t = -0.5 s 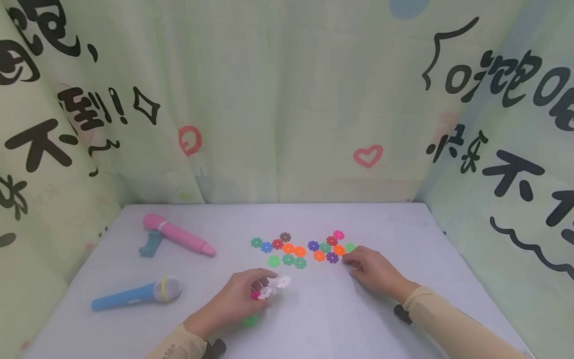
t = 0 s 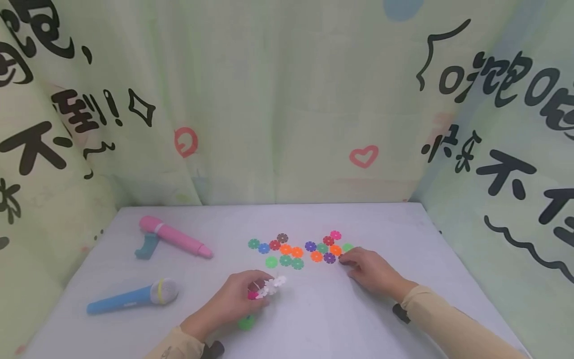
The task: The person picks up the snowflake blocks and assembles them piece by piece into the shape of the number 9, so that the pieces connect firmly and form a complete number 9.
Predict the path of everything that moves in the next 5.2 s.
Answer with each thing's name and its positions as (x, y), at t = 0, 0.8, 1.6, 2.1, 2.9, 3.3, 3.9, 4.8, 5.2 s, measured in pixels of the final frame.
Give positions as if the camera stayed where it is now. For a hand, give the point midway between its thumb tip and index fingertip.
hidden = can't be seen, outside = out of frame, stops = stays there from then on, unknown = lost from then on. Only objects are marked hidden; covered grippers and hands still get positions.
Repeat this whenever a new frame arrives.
chain of connected snowflake blocks: (262, 292) (262, 292) (267, 286) (269, 285) (264, 302) (264, 307) (262, 309) (257, 304) (255, 308)
brown snowflake block: (343, 259) (343, 264) (293, 279) (291, 277) (290, 281) (288, 283) (286, 286) (280, 284) (278, 284)
right hand: (350, 264) (347, 261) (300, 279) (300, 278) (297, 281) (295, 284) (294, 285) (325, 264) (336, 260)

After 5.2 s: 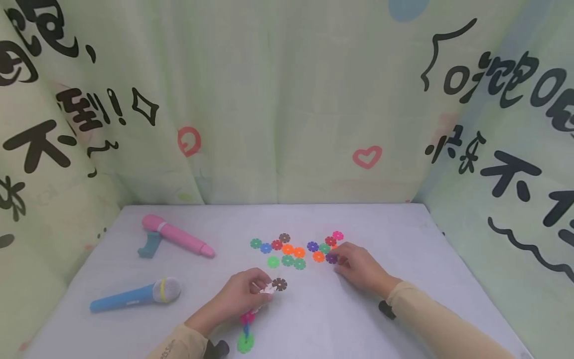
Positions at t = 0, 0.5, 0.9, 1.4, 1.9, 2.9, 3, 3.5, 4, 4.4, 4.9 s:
purple snowflake block: (331, 257) (331, 258) (332, 258) (330, 264) (295, 276) (288, 280) stops
right hand: (338, 261) (336, 260) (337, 261) (332, 264) (302, 274) (296, 278) (296, 278) (296, 278) (295, 278) stops

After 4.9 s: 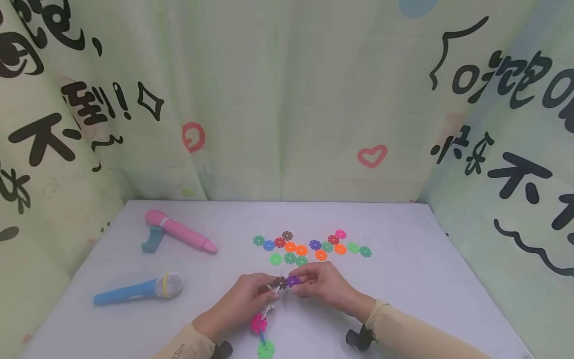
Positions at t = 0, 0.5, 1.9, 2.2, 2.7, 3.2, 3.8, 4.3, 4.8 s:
chain of connected snowflake blocks: (267, 309) (267, 310) (262, 313) (262, 313) (256, 316) stops
brown snowflake block: (281, 283) (282, 284) (275, 284) (273, 283) (266, 285) (264, 285) hidden hidden hidden
purple snowflake block: (292, 281) (293, 284) (286, 283) (283, 282) (277, 283) (275, 283) (274, 286) (276, 288) (276, 290)
green snowflake block: (302, 261) (302, 261) (302, 261) (302, 261) (303, 264) (299, 274) (287, 282) stops
left hand: (290, 288) (291, 287) (285, 289) (282, 288) (279, 289) (279, 290) (282, 287) (285, 289) (285, 292)
right hand: (298, 281) (298, 283) (319, 271) (322, 261) (312, 263) (306, 268) (296, 279) (295, 280) (295, 285)

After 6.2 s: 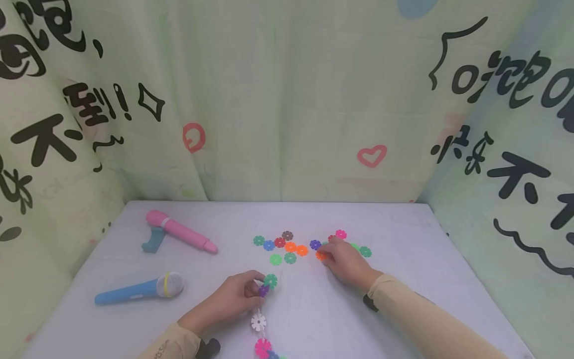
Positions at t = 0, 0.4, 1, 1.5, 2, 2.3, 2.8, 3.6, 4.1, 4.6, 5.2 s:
orange snowflake block: (320, 255) (323, 258) (309, 270) (291, 278) (286, 281) (285, 282) (285, 282) (277, 283) (276, 284) stops
green snowflake block: (290, 258) (290, 258) (290, 258) (290, 258) (290, 258) (290, 258) (290, 258) (290, 258) (295, 265) (295, 275) (288, 282)
right hand: (328, 255) (329, 257) (314, 266) (297, 274) (291, 278) (290, 278) (291, 280) (306, 259) (302, 265) (302, 273) (294, 280)

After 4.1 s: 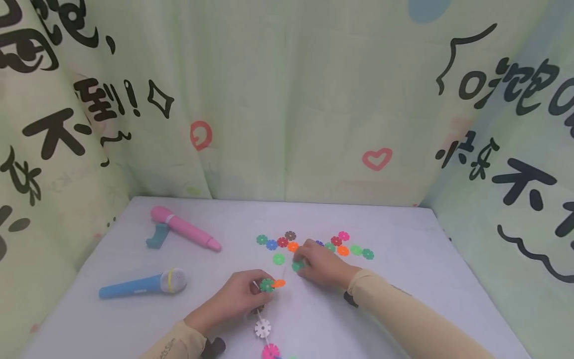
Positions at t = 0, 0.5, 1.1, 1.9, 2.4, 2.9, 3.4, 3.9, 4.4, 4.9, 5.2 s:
orange snowflake block: (279, 283) (278, 284) (279, 287) (275, 283) (277, 288) (275, 286) (271, 284) (266, 283) (266, 284) (266, 282) (269, 281)
green snowflake block: (298, 265) (298, 275) (291, 282) (287, 282) (287, 285) (284, 282) (280, 280) (273, 278) (274, 278) (272, 275) (276, 274)
light green snowflake block: (279, 259) (279, 259) (279, 259) (279, 259) (279, 259) (279, 259) (279, 259) (285, 266) (291, 268) (292, 273) (289, 273)
right hand: (304, 266) (304, 274) (297, 280) (293, 281) (293, 283) (294, 277) (289, 258) (292, 265) (299, 264) (298, 271) (294, 271)

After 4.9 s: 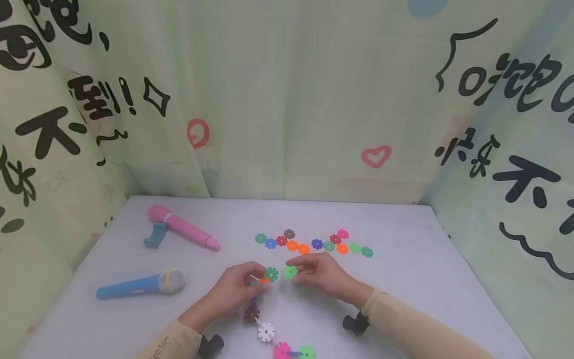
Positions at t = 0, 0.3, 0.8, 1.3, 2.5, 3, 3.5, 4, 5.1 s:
brown snowflake block: (251, 315) (253, 312) (254, 314) (257, 318) (257, 326) (256, 326) (255, 326) (255, 325) (250, 322)
green snowflake block: hidden hidden hidden hidden (262, 303) (260, 304) (257, 304) (257, 301) (252, 298)
light green snowflake block: (291, 272) (288, 272) (288, 275) (287, 274) (284, 280) (284, 282) (280, 283) (277, 278) (274, 276)
orange snowflake block: (343, 248) (343, 248) (343, 248) (343, 248) (343, 248) (343, 250) (341, 255) (307, 267) (285, 274)
right hand: (297, 270) (293, 270) (293, 275) (292, 273) (343, 251) (349, 249) (348, 252) (314, 264) (292, 272)

